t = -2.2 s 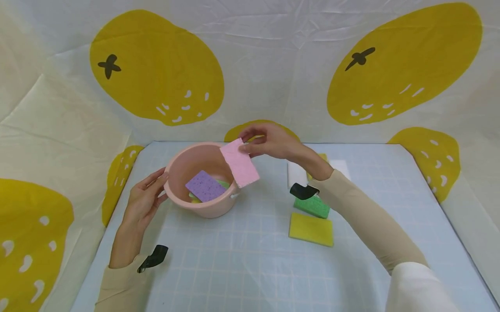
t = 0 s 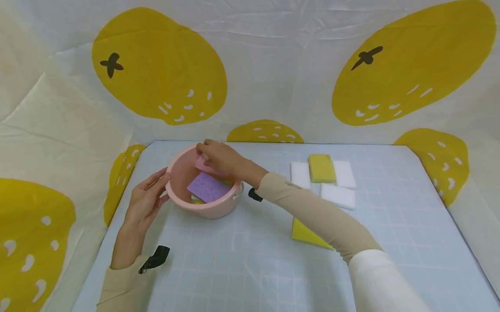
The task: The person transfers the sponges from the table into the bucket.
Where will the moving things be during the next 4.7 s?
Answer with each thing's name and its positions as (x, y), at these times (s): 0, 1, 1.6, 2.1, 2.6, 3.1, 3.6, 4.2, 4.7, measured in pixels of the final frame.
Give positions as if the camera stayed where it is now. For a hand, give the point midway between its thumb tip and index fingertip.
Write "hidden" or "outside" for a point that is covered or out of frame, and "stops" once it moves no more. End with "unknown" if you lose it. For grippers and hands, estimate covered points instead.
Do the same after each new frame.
right hand: (198, 160) (200, 161) (208, 160) (222, 152) (244, 147) (266, 148) (285, 157) (299, 163) (301, 168)

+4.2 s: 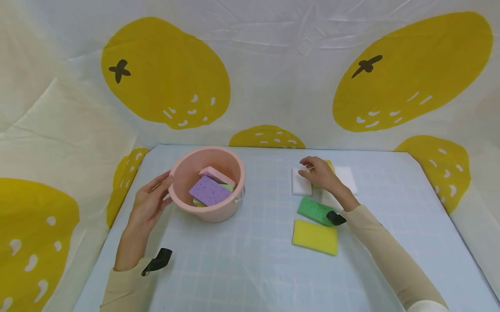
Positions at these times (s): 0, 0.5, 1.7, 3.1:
white sponge: (302, 181) (302, 181) (295, 180) (261, 160)
right hand: (301, 168) (302, 172) (299, 167) (269, 143)

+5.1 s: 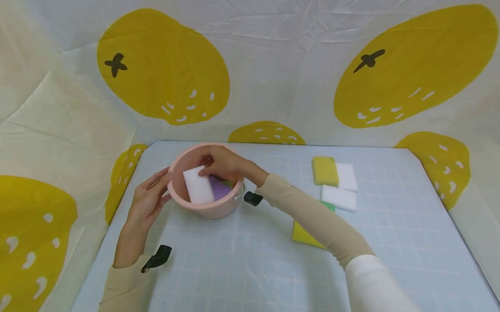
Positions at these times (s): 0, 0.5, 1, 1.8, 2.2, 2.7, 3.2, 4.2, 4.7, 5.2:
green sponge: (329, 207) (329, 207) (329, 207) (329, 207) (329, 207) (329, 207) (329, 207) (329, 207) (329, 207) (316, 216)
right hand: (195, 171) (194, 170) (201, 165) (226, 160) (243, 160) (261, 164) (283, 172) (308, 196) (308, 204) (305, 206)

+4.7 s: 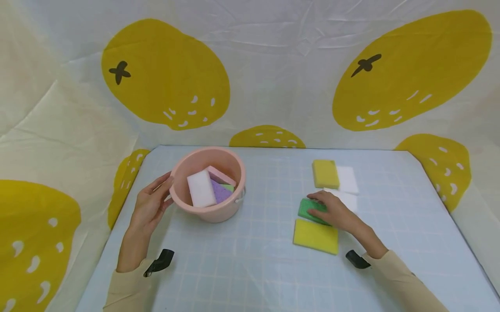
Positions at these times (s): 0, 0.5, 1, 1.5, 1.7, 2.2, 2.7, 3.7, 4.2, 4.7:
green sponge: (315, 211) (313, 213) (309, 209) (302, 196) (299, 193) (286, 183) (272, 172) (230, 159) (220, 162) (219, 165)
right hand: (309, 207) (306, 209) (306, 201) (303, 189) (301, 185) (292, 174) (277, 161) (234, 144) (220, 151) (212, 155)

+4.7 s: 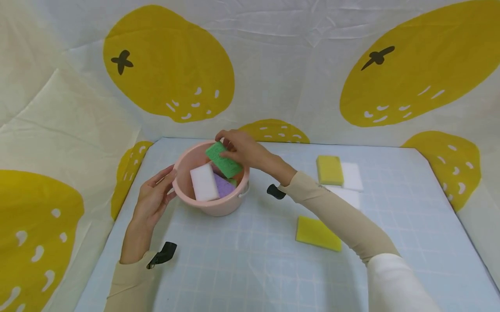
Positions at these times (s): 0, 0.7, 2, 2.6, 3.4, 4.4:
right hand: (216, 150) (218, 152) (258, 158) (278, 167) (299, 185) (306, 218)

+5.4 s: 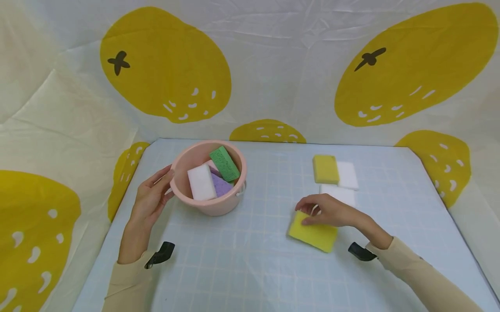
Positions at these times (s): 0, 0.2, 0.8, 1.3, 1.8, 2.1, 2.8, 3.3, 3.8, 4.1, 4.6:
large yellow sponge: (312, 231) (309, 231) (292, 218) (279, 205) (264, 192) (254, 183) (227, 164) (220, 165) (220, 170) stops
right hand: (300, 220) (300, 218) (294, 202) (283, 188) (269, 173) (261, 164) (236, 146) (224, 147) (220, 153) (221, 152) (238, 147)

